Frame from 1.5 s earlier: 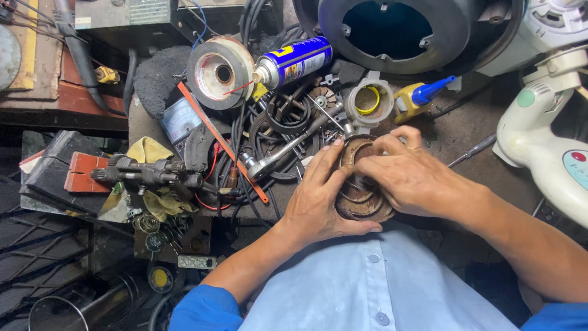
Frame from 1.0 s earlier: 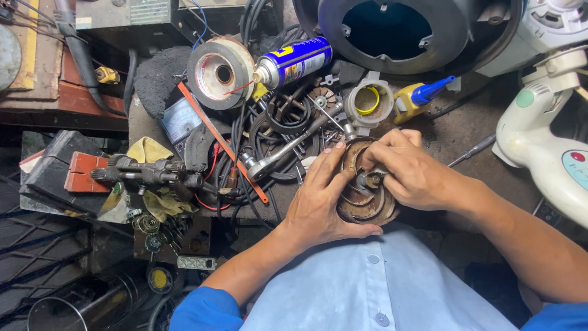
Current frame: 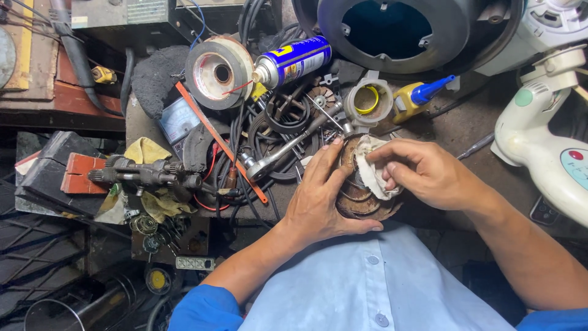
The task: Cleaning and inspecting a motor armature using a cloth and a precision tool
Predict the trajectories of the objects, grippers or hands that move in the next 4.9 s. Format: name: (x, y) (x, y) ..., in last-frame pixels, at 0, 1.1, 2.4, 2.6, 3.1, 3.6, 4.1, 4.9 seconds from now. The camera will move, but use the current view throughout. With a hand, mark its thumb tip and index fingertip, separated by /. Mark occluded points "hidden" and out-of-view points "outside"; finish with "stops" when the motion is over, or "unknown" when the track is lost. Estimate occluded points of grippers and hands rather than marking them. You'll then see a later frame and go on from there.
stained white wiping cloth: (375, 167) (378, 156) (392, 145) (379, 156) (383, 166) (376, 160) (375, 149) (381, 147)
right hand: (389, 164)/(366, 162) (370, 177)/(371, 169) (394, 157)/(385, 149) (372, 180)/(364, 166) (377, 178)/(367, 173) (374, 176)/(365, 166) (363, 171)/(365, 170) (366, 173)/(367, 169)

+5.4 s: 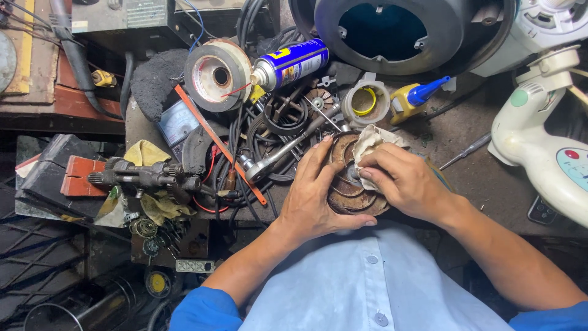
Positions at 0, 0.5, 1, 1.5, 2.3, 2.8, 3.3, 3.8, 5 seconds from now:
stained white wiping cloth: (374, 150) (378, 150) (378, 159) (382, 155) (391, 142) (375, 151) (376, 150) (377, 149) (377, 158)
right hand: (365, 172)/(363, 167) (380, 161)/(377, 154) (365, 175)/(363, 170) (383, 163)/(373, 155) (389, 150)/(397, 144) (367, 174)/(378, 173) (364, 174)/(362, 170) (366, 173)/(366, 168) (369, 170)/(370, 156)

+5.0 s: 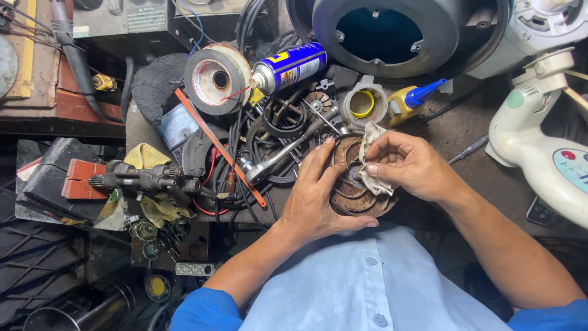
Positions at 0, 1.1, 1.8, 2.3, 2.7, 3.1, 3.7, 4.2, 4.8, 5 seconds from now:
motor armature with rusty round impeller: (360, 178) (359, 179) (361, 180) (363, 181) (361, 180) (362, 177) (360, 172) (385, 164) (397, 168) (401, 168)
stained white wiping cloth: (376, 160) (378, 158) (383, 158) (383, 159) (391, 157) (445, 139) stops
off-white rag: hidden hidden hidden hidden hidden hidden hidden (354, 218) (361, 206) (364, 201)
left hand: (375, 225)/(348, 160) (374, 227)/(347, 165) (375, 229)/(346, 168) (376, 230)/(349, 165) (374, 228)/(345, 168) (375, 224)/(345, 166) (368, 223)/(335, 138) (390, 189)/(334, 122) (396, 209)/(342, 122) (403, 214)/(351, 126)
right hand: (368, 172)/(369, 158) (375, 165)/(373, 154) (378, 166)/(376, 154) (378, 165)/(375, 155) (407, 161)/(383, 162) (459, 167)/(449, 152) (362, 216)/(386, 141) (404, 187)/(445, 124) (423, 208)/(444, 129) (415, 205)/(445, 127)

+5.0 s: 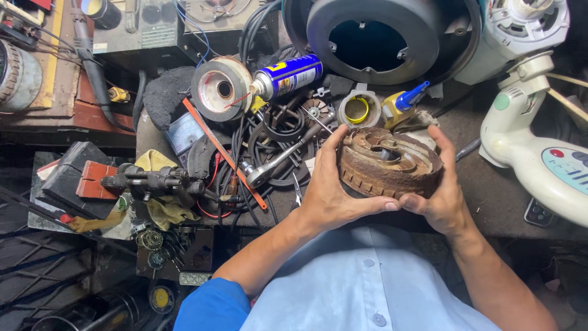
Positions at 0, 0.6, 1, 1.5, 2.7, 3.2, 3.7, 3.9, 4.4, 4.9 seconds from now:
motor armature with rusty round impeller: (389, 165) (421, 159) (423, 158) (420, 157) (377, 183) (377, 185) (377, 186) (376, 189) (377, 188) (371, 192)
off-white rag: (353, 195) (359, 182) (349, 175) (316, 162) stops
left hand: (390, 207)/(341, 127) (342, 185)/(334, 186) (320, 172)/(316, 177) (360, 179)/(347, 135) (340, 165)/(325, 192) (339, 166)/(334, 207) (341, 170)/(330, 202) (344, 171)/(325, 196) (352, 234)/(349, 166) (336, 217)/(347, 185)
right hand: (404, 201)/(431, 128) (450, 182)/(464, 134) (467, 167)/(455, 136) (491, 148)/(427, 128) (416, 171)/(410, 192) (419, 167)/(419, 199) (414, 174)/(405, 192) (409, 175)/(397, 184) (401, 177)/(388, 179) (412, 171)/(415, 170)

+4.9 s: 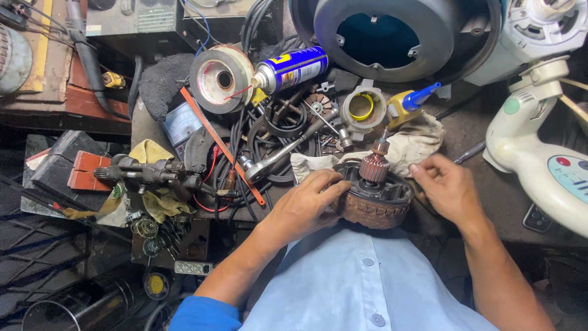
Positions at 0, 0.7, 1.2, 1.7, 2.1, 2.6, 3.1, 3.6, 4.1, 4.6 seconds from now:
thin clear-handled screwdriver: (469, 154) (469, 154) (455, 153) (455, 184) (447, 183) (460, 172) (472, 201) (458, 163) (425, 188) (461, 201)
left hand: (334, 216)/(348, 185) (338, 219)/(348, 187) (347, 215)/(357, 182) (348, 215)/(360, 182) (348, 215)/(360, 181) (348, 217)/(354, 181) (346, 216)/(354, 181) (348, 217)/(354, 181) (344, 215)/(356, 181) (350, 216)/(355, 182)
right hand: (413, 171)/(416, 170) (446, 171)/(441, 168) (455, 173)/(470, 156) (414, 178)/(424, 174) (411, 172)/(421, 173) (434, 158)/(434, 154) (448, 197)/(447, 193) (436, 163)/(439, 162) (410, 175)/(403, 173) (437, 200)/(436, 188)

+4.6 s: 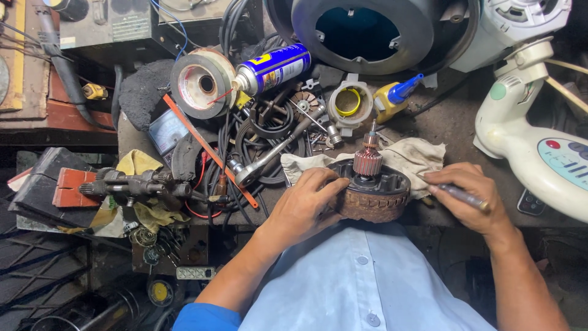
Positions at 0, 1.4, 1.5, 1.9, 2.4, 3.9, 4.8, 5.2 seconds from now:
motor armature with rusty round impeller: (368, 187) (366, 185) (366, 184) (366, 184) (365, 184) (367, 182) (359, 171) (358, 175)
thin clear-handled screwdriver: (455, 192) (432, 173) (430, 172) (430, 173) (428, 173) (430, 173) (416, 155) (415, 157)
left hand: (343, 215)/(345, 181) (338, 214)/(347, 178) (338, 213)/(347, 178) (337, 213)/(346, 178) (336, 214)/(345, 178) (367, 168)/(362, 156) (362, 162)/(360, 148) (357, 162)/(358, 151)
right hand: (431, 192)/(429, 180) (400, 163)/(404, 163) (398, 163)/(404, 162) (396, 163)/(401, 164) (395, 164)/(400, 165) (399, 162)/(403, 162) (388, 149)/(390, 149) (386, 151)/(389, 151)

